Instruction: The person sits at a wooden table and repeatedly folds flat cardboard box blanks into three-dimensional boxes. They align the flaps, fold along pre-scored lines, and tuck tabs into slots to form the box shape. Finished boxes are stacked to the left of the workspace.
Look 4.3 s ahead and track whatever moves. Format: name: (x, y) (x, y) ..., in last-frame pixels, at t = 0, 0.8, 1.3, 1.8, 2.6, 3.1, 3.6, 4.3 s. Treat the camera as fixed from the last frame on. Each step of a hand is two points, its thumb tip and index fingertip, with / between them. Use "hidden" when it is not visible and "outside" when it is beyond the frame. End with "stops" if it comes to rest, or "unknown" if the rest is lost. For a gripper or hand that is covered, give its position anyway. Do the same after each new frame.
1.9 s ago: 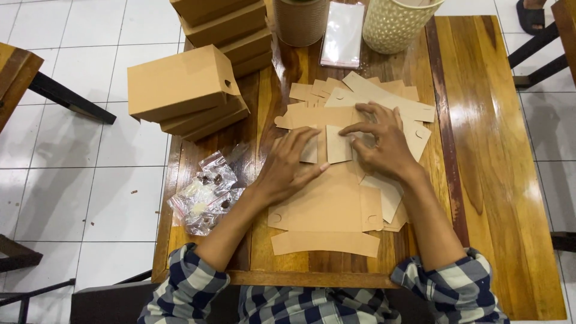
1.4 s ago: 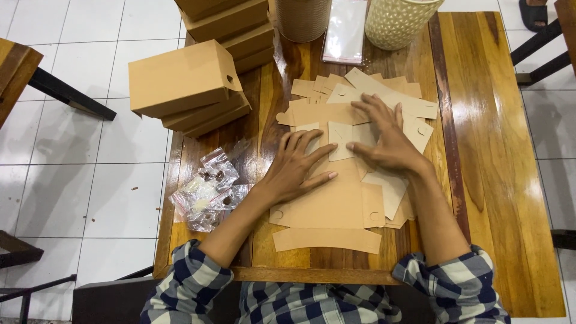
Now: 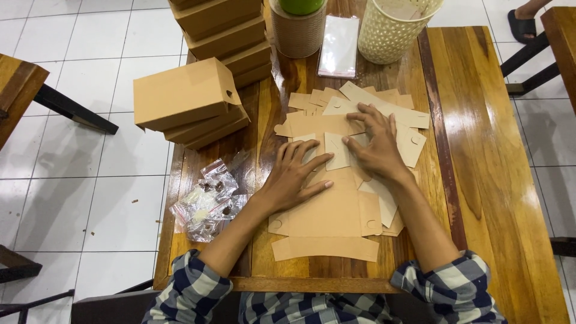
left hand: (329, 184)/(330, 158) (329, 185)/(330, 159) (329, 185)/(329, 159) (314, 170)/(320, 141) (294, 151)/(301, 137) (296, 170)/(299, 132) (293, 147)/(297, 133) (296, 156)/(298, 133)
right hand: (344, 143)/(346, 119) (345, 169)/(342, 120) (344, 139)/(346, 117) (342, 161)/(342, 121) (335, 158)/(305, 149) stops

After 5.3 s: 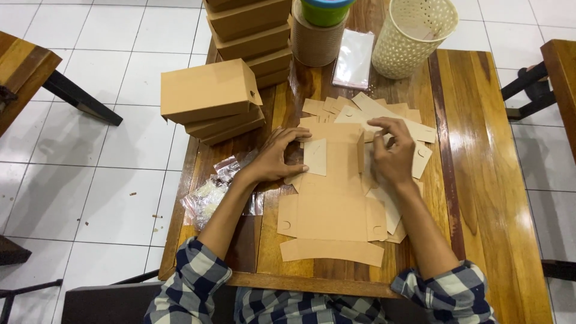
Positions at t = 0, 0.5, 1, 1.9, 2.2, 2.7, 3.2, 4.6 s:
flat brown cardboard box blank: (333, 193) (331, 192) (333, 191) (344, 181) (348, 176) (303, 125) (351, 140) (319, 160)
left hand: (305, 170)/(310, 138) (305, 152)/(309, 139) (304, 167)/(309, 137) (315, 170)/(302, 149) (312, 156)/(300, 156) (278, 130)/(281, 124) (332, 173)/(339, 164) (343, 193)/(342, 172)
right hand: (377, 136)/(368, 124) (346, 147)/(349, 138) (350, 146)/(349, 139) (377, 132)/(375, 119) (386, 129)/(382, 113) (362, 141)/(360, 137) (352, 162)/(337, 149) (371, 146)/(366, 138)

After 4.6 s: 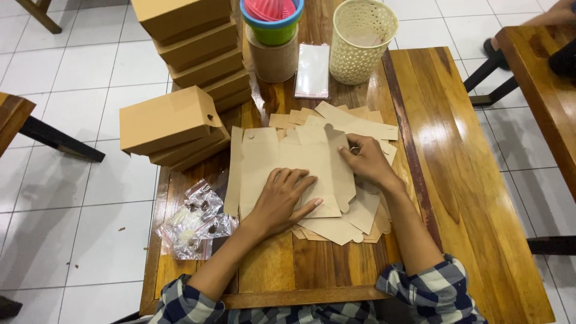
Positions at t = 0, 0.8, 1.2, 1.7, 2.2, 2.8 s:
left hand: (317, 201)/(313, 180) (316, 202)/(324, 164) (318, 203)/(321, 169) stops
right hand: (339, 151)/(333, 144) (325, 169)/(321, 146) (328, 178)/(329, 139) (328, 185)/(328, 136) (324, 168)/(326, 135) (329, 188)/(327, 133)

